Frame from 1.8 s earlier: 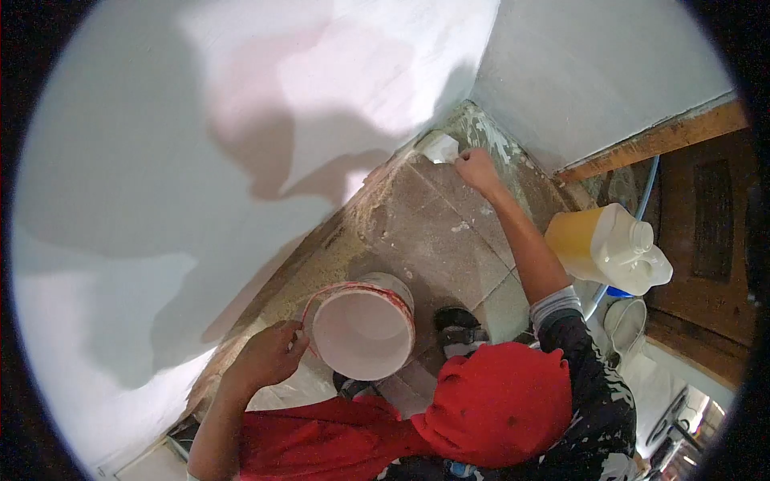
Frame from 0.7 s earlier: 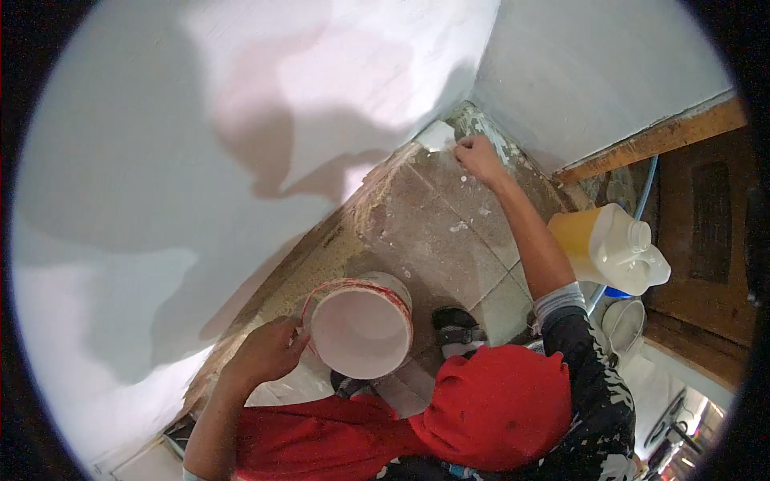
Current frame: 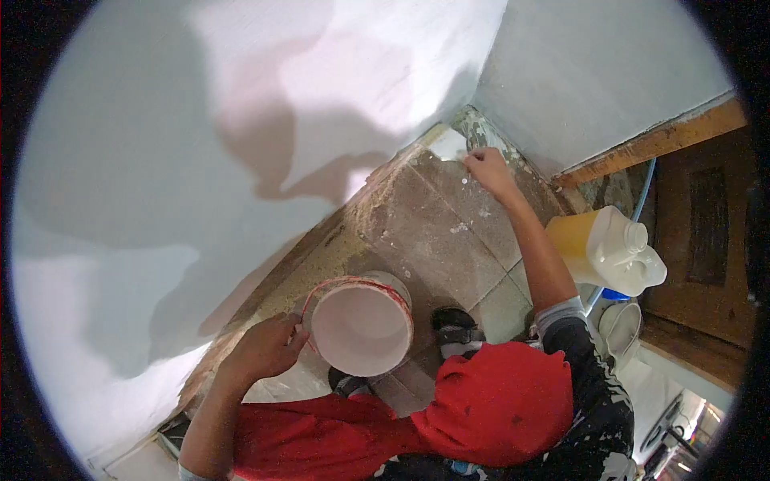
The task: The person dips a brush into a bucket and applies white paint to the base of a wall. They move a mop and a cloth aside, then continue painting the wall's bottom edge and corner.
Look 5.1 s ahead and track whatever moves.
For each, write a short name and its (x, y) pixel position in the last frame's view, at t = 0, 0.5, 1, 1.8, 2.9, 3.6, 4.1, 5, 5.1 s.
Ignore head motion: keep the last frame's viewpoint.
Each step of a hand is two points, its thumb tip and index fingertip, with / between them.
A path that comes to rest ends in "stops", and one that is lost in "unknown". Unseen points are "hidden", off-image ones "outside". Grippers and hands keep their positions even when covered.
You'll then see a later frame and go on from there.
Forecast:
white paint bucket: (361, 325) (362, 326) (354, 329) (334, 341) (338, 341) (342, 340) (350, 335) (361, 327) (361, 327)
paint brush: (449, 146) (441, 143) (473, 174) (351, 316) (346, 326) (367, 340) (415, 206) (445, 151) (445, 151)
left hand: (305, 331)/(298, 324) (307, 331)/(300, 322) (310, 335)/(300, 323) (306, 352)/(303, 347) (309, 349)/(308, 338) (307, 350)/(301, 341) (303, 347)/(295, 334) (307, 334)/(303, 321) (308, 333)/(303, 321)
right hand: (466, 153)/(468, 162) (460, 154)/(463, 163) (519, 192)/(508, 168) (369, 331)/(360, 325) (367, 326)/(365, 318) (388, 324)/(404, 314) (453, 220)/(459, 232) (456, 160)/(468, 166) (457, 159)/(468, 165)

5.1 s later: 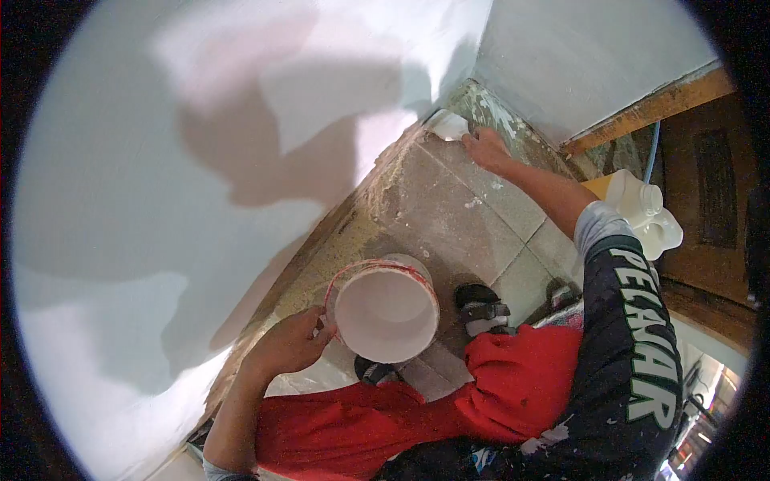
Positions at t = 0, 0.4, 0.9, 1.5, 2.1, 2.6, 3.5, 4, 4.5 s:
paint brush: (451, 126) (450, 124) (450, 125) (454, 117) (449, 123) (450, 132) (458, 122) (454, 117) (445, 142)
right hand: (464, 133)/(475, 139) (462, 133)/(473, 136) (464, 133)/(474, 138) (468, 124)/(478, 136) (461, 133)/(472, 138) (463, 140)/(474, 146) (473, 132)/(483, 139) (468, 128)/(477, 133) (460, 149)/(472, 152)

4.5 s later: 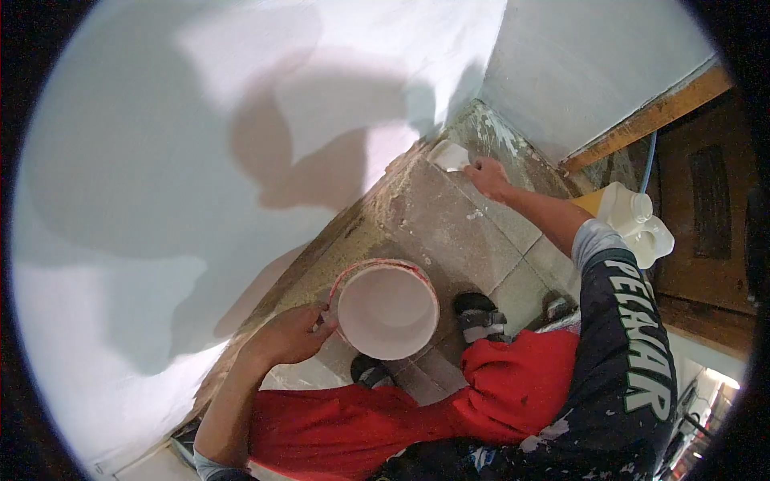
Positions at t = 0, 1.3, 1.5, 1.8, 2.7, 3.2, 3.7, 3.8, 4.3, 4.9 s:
white paint bucket: (387, 310) (386, 311) (386, 311) (386, 312) (379, 314) (373, 318) stops
paint brush: (451, 156) (438, 149) (452, 151) (442, 161) (441, 139) (435, 165) (428, 171) (426, 172) (421, 159) (426, 176)
right hand: (465, 163)/(475, 167) (451, 159)/(463, 167) (465, 162)/(474, 172) (454, 169)/(465, 174) (456, 157)/(466, 168) (445, 173)/(461, 180) (436, 178)/(451, 185) (434, 178)/(448, 183) (434, 173)/(448, 185) (446, 190)/(449, 174)

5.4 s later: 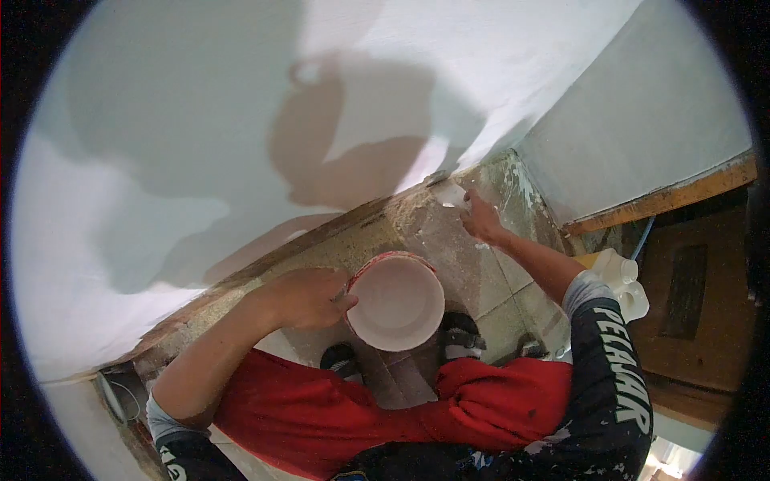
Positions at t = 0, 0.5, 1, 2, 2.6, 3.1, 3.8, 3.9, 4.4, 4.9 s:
white paint bucket: (396, 302) (395, 301) (396, 302) (395, 300) (396, 298) (395, 302) (384, 300) (383, 300) (378, 304) (372, 303)
paint brush: (450, 195) (450, 191) (449, 194) (448, 190) (450, 176) (452, 181) (469, 178) (472, 216) (388, 305) (389, 294)
left hand: (354, 297)/(342, 283) (354, 299)/(343, 282) (354, 299)/(342, 282) (358, 298)/(347, 280) (360, 295)/(342, 287) (356, 298)/(341, 286) (348, 299)/(337, 291) (351, 300)/(338, 294) (353, 303)/(346, 291) (352, 304)/(337, 302)
right hand: (464, 212)/(468, 194) (463, 208)/(468, 194) (461, 207)/(464, 195) (462, 205)/(467, 194) (459, 203)/(463, 191) (463, 203)/(465, 191) (496, 187)/(498, 168) (499, 213)/(492, 191) (413, 315)/(396, 306) (406, 303)/(390, 294)

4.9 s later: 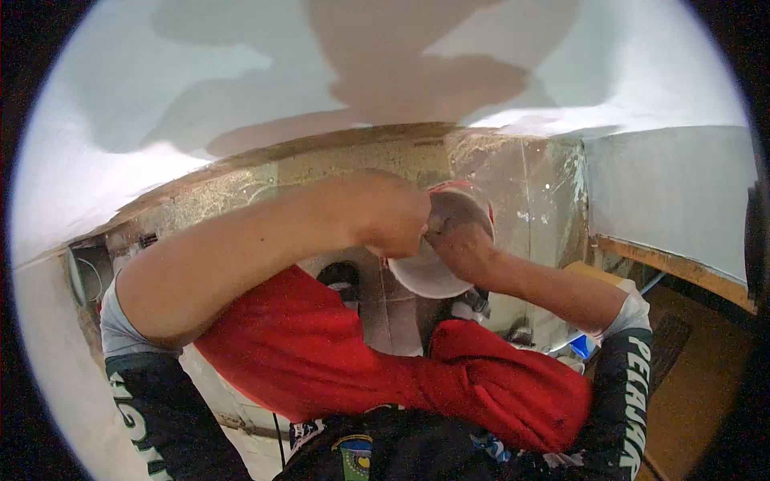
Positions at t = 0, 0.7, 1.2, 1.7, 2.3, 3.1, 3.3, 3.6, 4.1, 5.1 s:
white paint bucket: (439, 239) (447, 241) (455, 241) stops
paint brush: (430, 228) (448, 240) (492, 249) (546, 180) (501, 161) (500, 159) (496, 168) (495, 161) (484, 156) (498, 157)
left hand: (416, 232)/(392, 222) (410, 225)/(398, 213) (414, 219)/(401, 198) (420, 224)/(408, 189) (425, 223)/(404, 192) (423, 224)/(414, 186) (426, 225)/(412, 189) (427, 225)/(408, 191) (427, 228)/(414, 187) (427, 228)/(408, 196)
right hand: (446, 246)/(430, 229) (483, 237)/(486, 239) (531, 243)/(523, 255) (556, 203)/(546, 201) (506, 182)/(505, 184) (503, 180)/(500, 182) (503, 187)/(500, 189) (499, 182)/(496, 183) (487, 177)/(485, 173) (502, 176)/(501, 178)

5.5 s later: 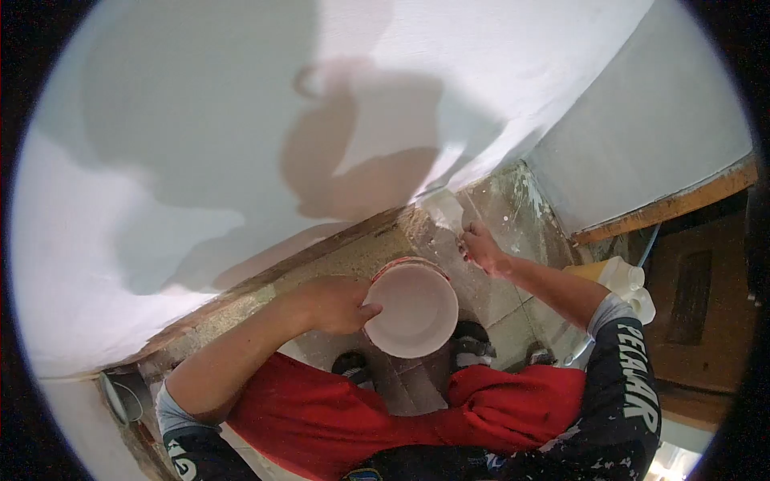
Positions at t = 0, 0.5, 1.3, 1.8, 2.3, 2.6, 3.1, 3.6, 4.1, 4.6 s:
paint brush: (448, 213) (449, 206) (469, 213) (485, 196) (496, 180) (498, 186) (534, 158) (543, 139) (534, 143) (580, 98)
left hand: (378, 307)/(363, 288) (376, 306)/(360, 294) (379, 303)/(365, 289) (379, 301)/(361, 290) (379, 305)/(369, 283) (380, 303)/(366, 286) (383, 301)/(369, 281) (387, 303)/(371, 281) (384, 298)/(367, 282) (391, 299)/(369, 285)
right hand: (460, 233)/(458, 237) (463, 226)/(461, 231) (478, 223)/(476, 230) (500, 211)/(498, 216) (513, 196)/(510, 208) (509, 192)/(511, 205) (551, 172)/(547, 183) (566, 147)/(565, 159) (548, 157)/(542, 165) (599, 125)/(589, 135)

